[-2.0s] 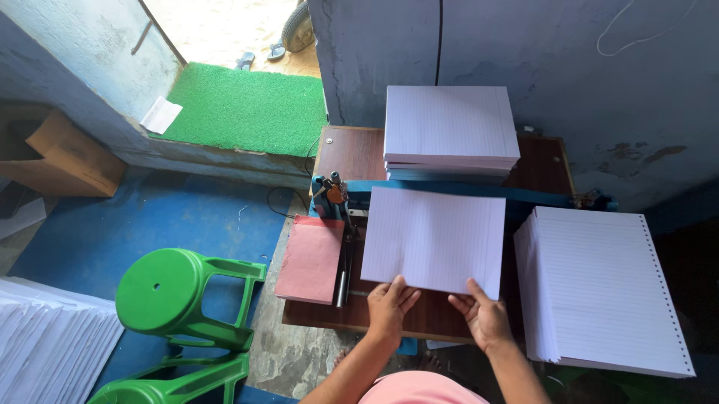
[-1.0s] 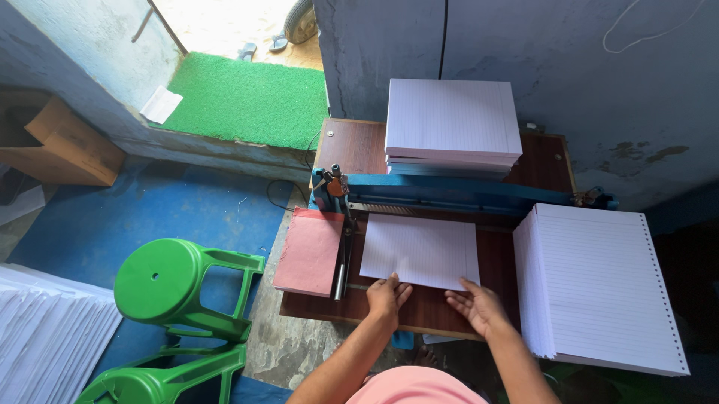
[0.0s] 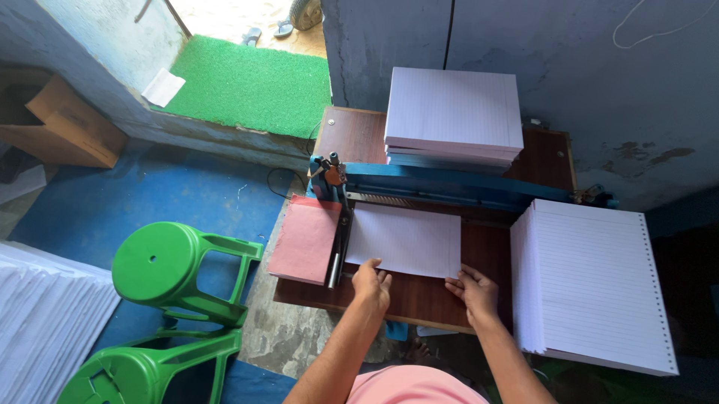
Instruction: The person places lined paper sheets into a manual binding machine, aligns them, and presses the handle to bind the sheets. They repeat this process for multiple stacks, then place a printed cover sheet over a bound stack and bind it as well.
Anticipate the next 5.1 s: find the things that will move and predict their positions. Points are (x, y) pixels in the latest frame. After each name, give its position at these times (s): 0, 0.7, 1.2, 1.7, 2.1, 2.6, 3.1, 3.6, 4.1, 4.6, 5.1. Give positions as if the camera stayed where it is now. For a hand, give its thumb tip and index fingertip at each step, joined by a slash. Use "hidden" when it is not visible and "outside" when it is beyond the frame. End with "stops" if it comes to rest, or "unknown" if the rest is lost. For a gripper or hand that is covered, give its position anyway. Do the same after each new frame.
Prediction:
bunch of lined paper sheets: (404, 240) (406, 240) (410, 241) (414, 240) (414, 240) (414, 240) (413, 239) (412, 239) (411, 248) (416, 245) (453, 226)
left hand: (377, 261)/(374, 264) (376, 263)/(373, 264) (382, 269)/(380, 270) (384, 268)/(383, 267) (383, 268)/(382, 267) (384, 266)/(383, 267) (383, 269)/(381, 269) (378, 269)/(382, 267) (412, 305)/(416, 274) (412, 262)/(420, 247) (419, 215)/(426, 209)
right hand: (462, 272)/(459, 266) (460, 268)/(459, 262) (454, 272)/(464, 255) (452, 281)/(464, 256) (453, 279)/(465, 255) (452, 279)/(465, 255) (463, 262)/(467, 256) (459, 256)/(457, 259) (459, 280)/(459, 275) (491, 261)/(465, 264) (502, 242)/(494, 238)

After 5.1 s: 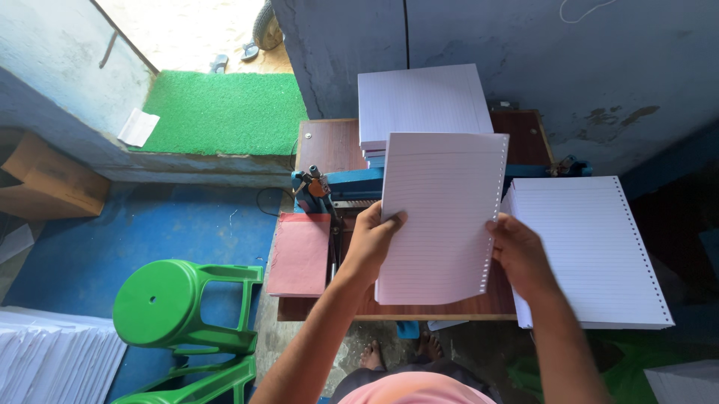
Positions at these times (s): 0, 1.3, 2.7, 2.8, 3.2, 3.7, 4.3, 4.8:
bunch of lined paper sheets: (440, 218) (579, 255) stops
left hand: (405, 213)/(411, 206) (518, 245)/(515, 236) (558, 247)/(523, 237) (560, 249)/(519, 235) (536, 206)/(521, 171) (525, 198)/(524, 195) (529, 196)/(526, 185) (474, 159)/(470, 151)
right hand: (490, 225)/(482, 222) (621, 257)/(633, 243) (626, 233)/(619, 241) (627, 233)/(615, 243) (614, 303)/(643, 281) (618, 343)/(648, 285) (616, 350)/(662, 285) (578, 205)/(590, 164)

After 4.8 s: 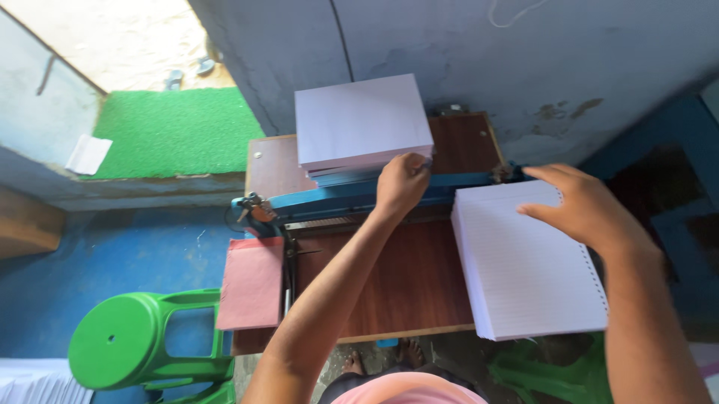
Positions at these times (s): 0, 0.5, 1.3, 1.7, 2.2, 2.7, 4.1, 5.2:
bunch of lined paper sheets: (362, 119) (362, 119) (362, 119) (360, 115) (361, 115) (361, 117) (359, 117) (370, 147)
left hand: (424, 169)/(421, 160) (377, 175)/(374, 164) (383, 182)/(384, 174) (384, 175)/(389, 170) (361, 140)/(368, 144) (372, 156)/(381, 169) (366, 145)/(375, 149) (338, 177)/(346, 181)
right hand: (522, 210)/(531, 168) (407, 152)/(405, 139) (404, 147)/(403, 144) (406, 144)/(406, 141) (404, 146)/(406, 142) (403, 149)/(406, 145) (405, 144)/(408, 138) (418, 174)/(415, 178)

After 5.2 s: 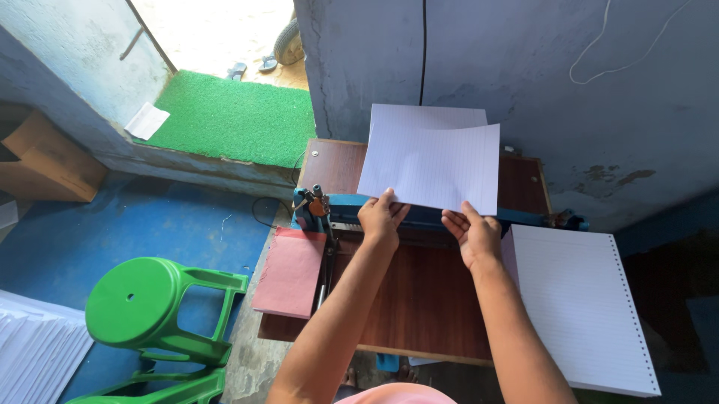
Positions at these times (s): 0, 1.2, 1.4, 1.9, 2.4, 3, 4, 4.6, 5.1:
bunch of lined paper sheets: (433, 166) (411, 274) (413, 270) (407, 267) (398, 266) stops
left hand: (388, 189)/(393, 195) (377, 296)/(382, 300) (380, 288)/(385, 291) (376, 287)/(382, 290) (360, 288)/(365, 290) (364, 286)/(362, 293) (363, 292)/(367, 293) stops
right hand: (466, 203)/(462, 206) (443, 307)/(441, 314) (446, 298)/(442, 304) (460, 297)/(463, 290) (451, 297)/(454, 289) (448, 297)/(452, 289) (437, 302)/(451, 283) (437, 308)/(452, 283) (438, 309)/(453, 285)

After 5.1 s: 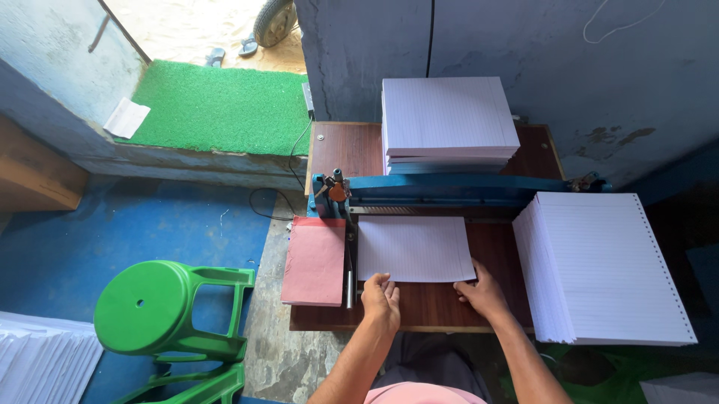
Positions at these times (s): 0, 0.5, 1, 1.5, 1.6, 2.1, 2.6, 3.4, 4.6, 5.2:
bunch of lined paper sheets: (413, 248) (413, 248) (412, 247) (410, 247) (410, 249) (412, 257) (416, 259) (463, 229) (599, 267) (595, 272)
left hand: (384, 275)/(384, 276) (383, 271)/(381, 277) (382, 273)/(381, 275) (377, 277)/(378, 277) (377, 281)/(379, 281) (377, 296)/(379, 297) (423, 316)/(418, 294) (435, 240)/(446, 222) (550, 249)/(538, 242) (547, 253)/(530, 244)
right hand: (456, 284)/(468, 259) (455, 279)/(470, 259) (464, 262)/(467, 259) (461, 266)/(462, 263) (464, 269)/(463, 268) (456, 284)/(451, 286) (454, 287)/(451, 291) (481, 247)/(495, 233) (646, 262)/(643, 257) (631, 266)/(640, 261)

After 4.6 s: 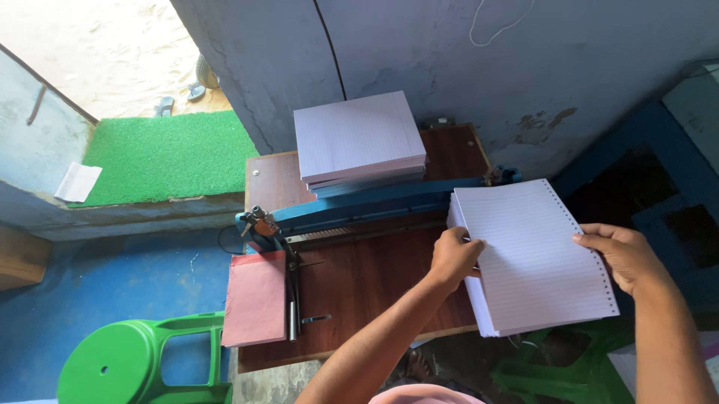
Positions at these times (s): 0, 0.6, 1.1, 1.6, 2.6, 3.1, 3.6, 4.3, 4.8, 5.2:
left hand: (482, 243)/(475, 238) (481, 248)/(467, 241) (482, 248)/(457, 233) (519, 260)/(465, 256) (388, 199)/(382, 197) (373, 208)/(371, 209) (372, 202)/(376, 204) (361, 168)/(368, 169) (347, 162)/(353, 165) (347, 165)/(353, 168)
right hand: (577, 239)/(576, 234) (566, 244)/(575, 238) (567, 245)/(579, 238) (564, 232)/(564, 238) (412, 163)/(411, 151) (395, 162)/(394, 154) (397, 158)/(396, 153) (396, 152)/(398, 151) (395, 164)/(400, 156) (394, 161)/(391, 170)

